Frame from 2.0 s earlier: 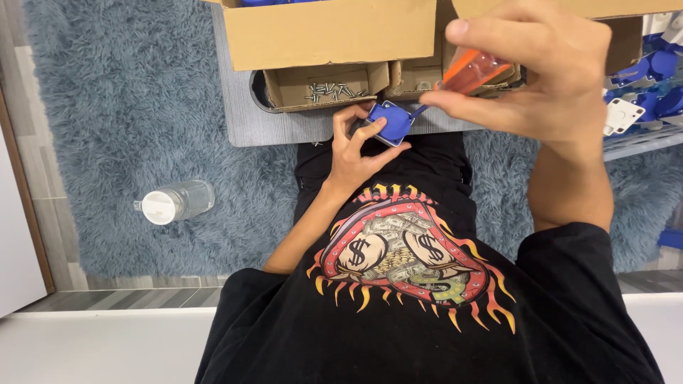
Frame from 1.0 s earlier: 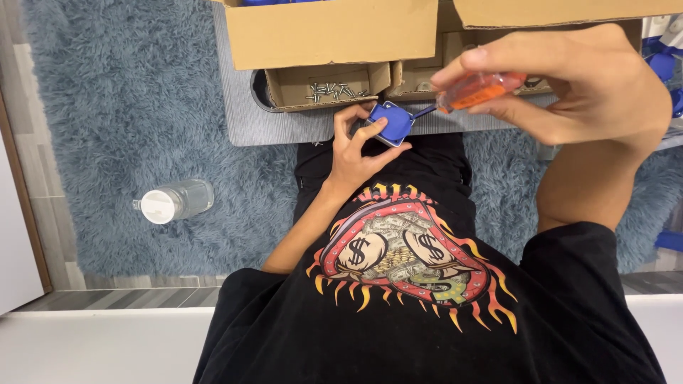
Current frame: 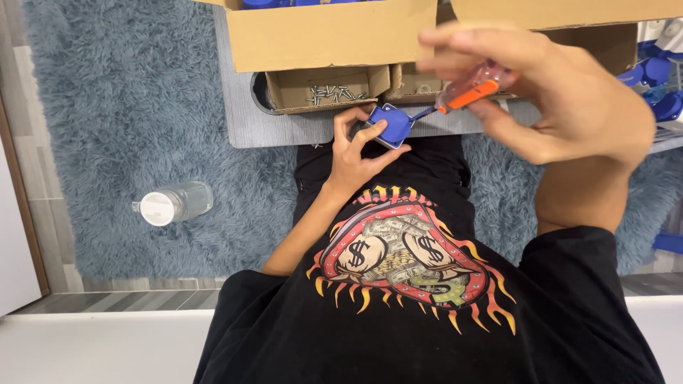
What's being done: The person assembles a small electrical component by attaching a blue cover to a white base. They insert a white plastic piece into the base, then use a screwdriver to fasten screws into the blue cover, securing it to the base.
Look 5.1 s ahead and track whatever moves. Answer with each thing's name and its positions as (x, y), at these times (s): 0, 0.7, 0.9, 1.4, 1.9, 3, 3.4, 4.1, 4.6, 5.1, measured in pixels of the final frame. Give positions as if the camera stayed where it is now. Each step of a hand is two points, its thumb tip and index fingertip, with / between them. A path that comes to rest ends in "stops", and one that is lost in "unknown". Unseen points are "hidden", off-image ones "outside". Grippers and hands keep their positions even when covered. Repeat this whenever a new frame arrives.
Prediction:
orange-handled screwdriver: (461, 94) (469, 81) (468, 79) (459, 87) (468, 76) (545, 80) (517, 97) (482, 100) (488, 118) (369, 99)
left hand: (407, 147)/(384, 123) (406, 147)/(383, 123) (406, 148)/(384, 124) (406, 147)/(383, 123) (407, 147)/(384, 123) (406, 147)/(387, 124) (398, 167)/(374, 133) (381, 163)/(386, 151) (364, 171)/(364, 154) (379, 176)/(378, 174)
right hand: (471, 100)/(454, 39) (412, 93)/(467, 39) (407, 98)/(484, 34) (474, 100)/(463, 49) (410, 77)/(472, 27) (629, 9)/(623, 24) (590, 28)/(605, 28) (519, 59)/(537, 42) (534, 106)/(533, 85) (370, 113)/(395, 103)

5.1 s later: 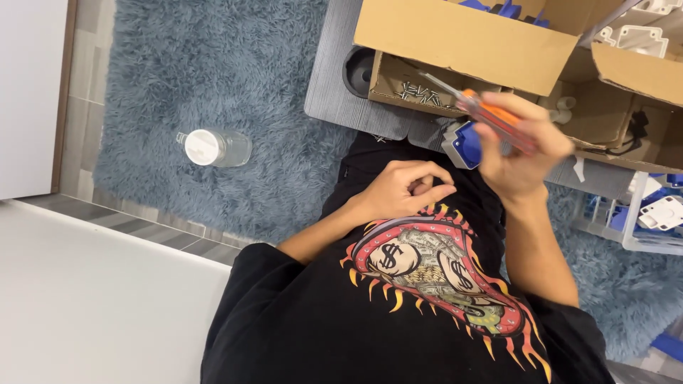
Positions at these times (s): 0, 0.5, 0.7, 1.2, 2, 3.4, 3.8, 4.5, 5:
orange-handled screwdriver: (486, 112) (451, 95) (464, 98) (556, 172) (580, 201) (670, 166) (656, 167) (646, 174) (639, 170)
blue-covered socket with white base: (465, 145) (465, 145) (465, 145) (465, 145) (465, 145) (480, 157) stops
small silver screw: hidden hidden hidden (433, 103) (449, 161) (540, 164) (550, 166) (559, 171) (562, 172)
left hand: (451, 189)/(449, 186) (448, 187)/(451, 183) (449, 186)/(451, 182) (426, 150)/(432, 133) (444, 164)/(451, 158) (492, 170)/(491, 148) (496, 174)/(494, 151) (487, 177)/(498, 154) (488, 181)/(496, 153)
right hand: (480, 126)/(512, 125) (435, 100)/(465, 101) (446, 104)/(477, 109) (597, 189)/(625, 195) (621, 218)/(670, 208) outside (640, 175)/outside (613, 183)/outside (592, 170)/outside

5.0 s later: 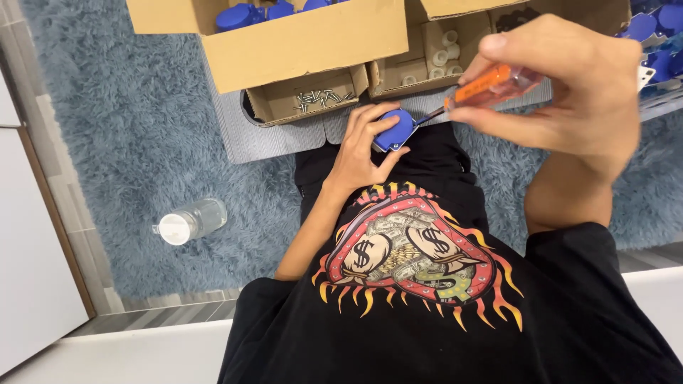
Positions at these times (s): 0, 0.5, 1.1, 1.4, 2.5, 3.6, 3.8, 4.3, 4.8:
orange-handled screwdriver: (477, 91) (471, 86) (470, 85) (469, 88) (474, 92) (472, 101) (469, 104) (468, 115) (464, 107)
right hand: (449, 107)/(486, 38) (433, 105)/(471, 41) (438, 108)/(465, 41) (425, 127)/(466, 38) (409, 121)/(472, 40) (418, 103)/(459, 57) (405, 121)/(462, 56) (475, 124)/(459, 101) (424, 118)/(451, 74)

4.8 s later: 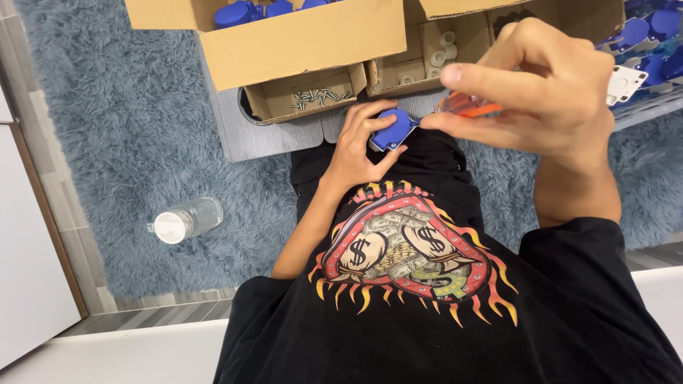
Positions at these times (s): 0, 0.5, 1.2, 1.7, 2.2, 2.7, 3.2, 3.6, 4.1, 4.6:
orange-handled screwdriver: (463, 106) (466, 112) (466, 104) (466, 115) (472, 99) (476, 135) (470, 108) (471, 100) (467, 104) (460, 98)
right hand: (423, 117)/(450, 73) (485, 95)/(459, 91) (419, 136)/(460, 56) (464, 125)/(457, 100) (412, 126)/(466, 56) (498, 131)/(459, 122) (425, 121)/(460, 79) (465, 120)/(468, 70) (438, 127)/(466, 67) (446, 117)/(463, 50)

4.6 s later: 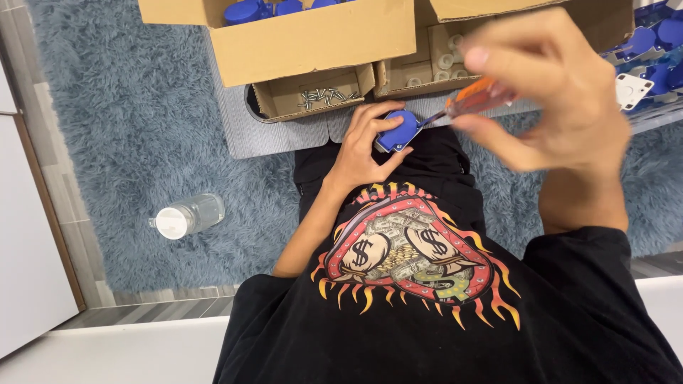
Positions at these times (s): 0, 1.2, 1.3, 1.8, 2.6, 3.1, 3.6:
orange-handled screwdriver: (470, 99) (478, 117) (477, 113) (471, 108) (475, 108) stops
right hand: (455, 119)/(476, 52) (497, 107)/(475, 92) (470, 126)/(474, 89) (442, 137)/(465, 70) (430, 121)/(475, 83) (453, 130)/(471, 69) (438, 120)/(471, 67)

